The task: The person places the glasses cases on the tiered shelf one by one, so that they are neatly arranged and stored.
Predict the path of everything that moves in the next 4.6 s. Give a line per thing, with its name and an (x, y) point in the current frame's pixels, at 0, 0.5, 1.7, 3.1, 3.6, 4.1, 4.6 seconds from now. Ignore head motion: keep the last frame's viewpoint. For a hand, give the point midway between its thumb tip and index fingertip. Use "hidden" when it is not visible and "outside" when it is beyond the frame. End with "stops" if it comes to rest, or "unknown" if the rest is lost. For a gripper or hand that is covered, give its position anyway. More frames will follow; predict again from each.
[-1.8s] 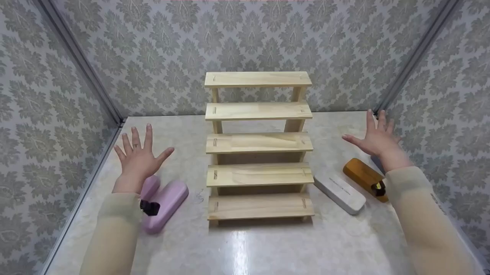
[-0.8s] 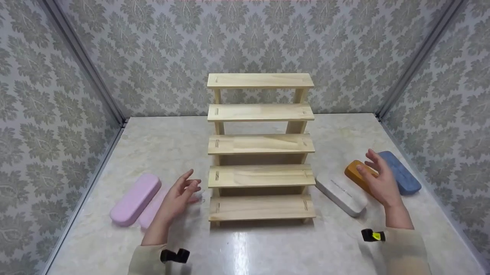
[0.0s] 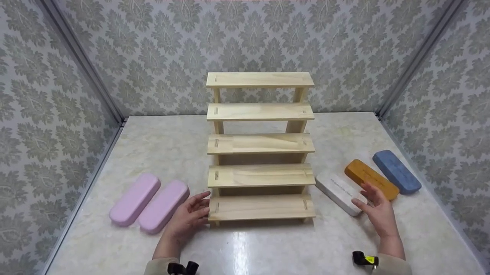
white glasses case: (341, 194) (342, 192) (343, 190) (355, 166) (357, 144) (344, 112) (320, 83)
right hand: (353, 188) (347, 195) (353, 192) (369, 173) (372, 150) (360, 118) (337, 86)

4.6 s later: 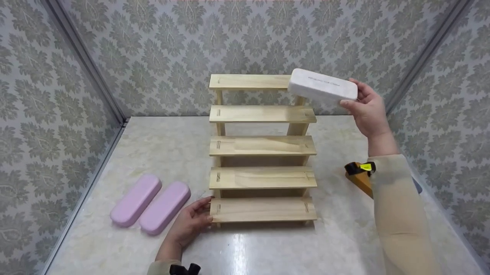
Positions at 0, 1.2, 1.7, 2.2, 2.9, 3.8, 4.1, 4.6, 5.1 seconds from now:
white glasses case: (323, 86) (267, 74) stops
right hand: (339, 90) (281, 70) (282, 69) (282, 73) (284, 72) (295, 70) (308, 74) (332, 97) (354, 126)

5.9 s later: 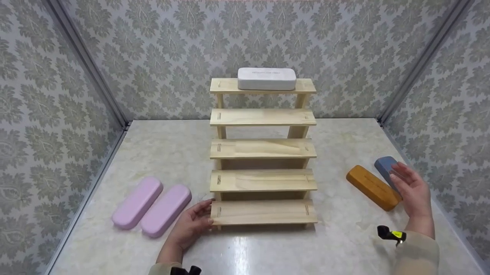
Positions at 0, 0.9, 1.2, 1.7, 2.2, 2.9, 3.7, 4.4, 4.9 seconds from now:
orange glasses case: (374, 187) (373, 188) (373, 186) (373, 186) (376, 184) (380, 177) (383, 162) (365, 136) (343, 118)
right hand: (387, 167) (381, 185) (377, 190) (378, 192) (383, 187) (387, 181) (391, 168) (378, 142) (358, 122)

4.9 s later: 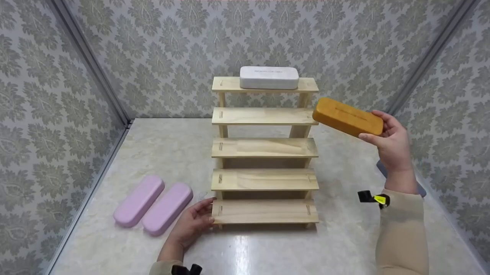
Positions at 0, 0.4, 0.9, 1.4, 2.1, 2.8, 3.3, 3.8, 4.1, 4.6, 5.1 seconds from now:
orange glasses case: (348, 118) (322, 110) (294, 106) (275, 107) (268, 109) stops
right hand: (361, 122) (334, 112) (306, 106) (287, 105) (279, 105) (279, 108) (279, 109) (285, 109) (292, 108) (307, 110) (339, 116)

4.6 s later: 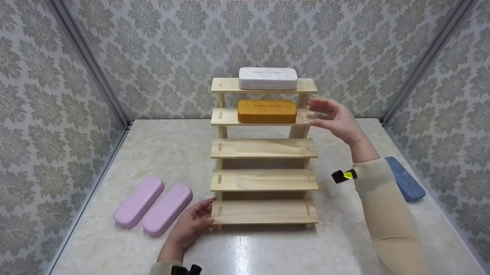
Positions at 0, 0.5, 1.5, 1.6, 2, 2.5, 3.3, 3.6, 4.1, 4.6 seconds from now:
right hand: (306, 110) (338, 117) (398, 149) (402, 152) (410, 162) (413, 173) (405, 183) (405, 182) (409, 178) (409, 179)

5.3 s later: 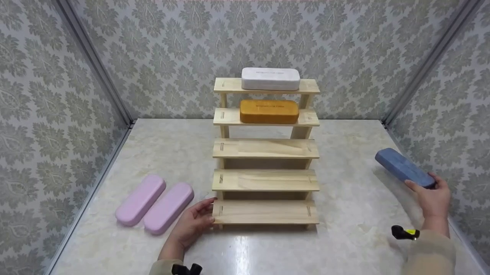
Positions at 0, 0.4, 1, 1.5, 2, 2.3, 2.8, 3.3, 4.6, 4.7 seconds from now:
blue glasses case: (404, 169) (404, 160) (401, 150) (388, 144) (365, 141) (346, 140) (312, 139) (286, 140) (269, 143) (269, 144)
right hand: (412, 173) (411, 165) (411, 155) (400, 151) (379, 146) (360, 143) (325, 140) (300, 138) (280, 141) (279, 141)

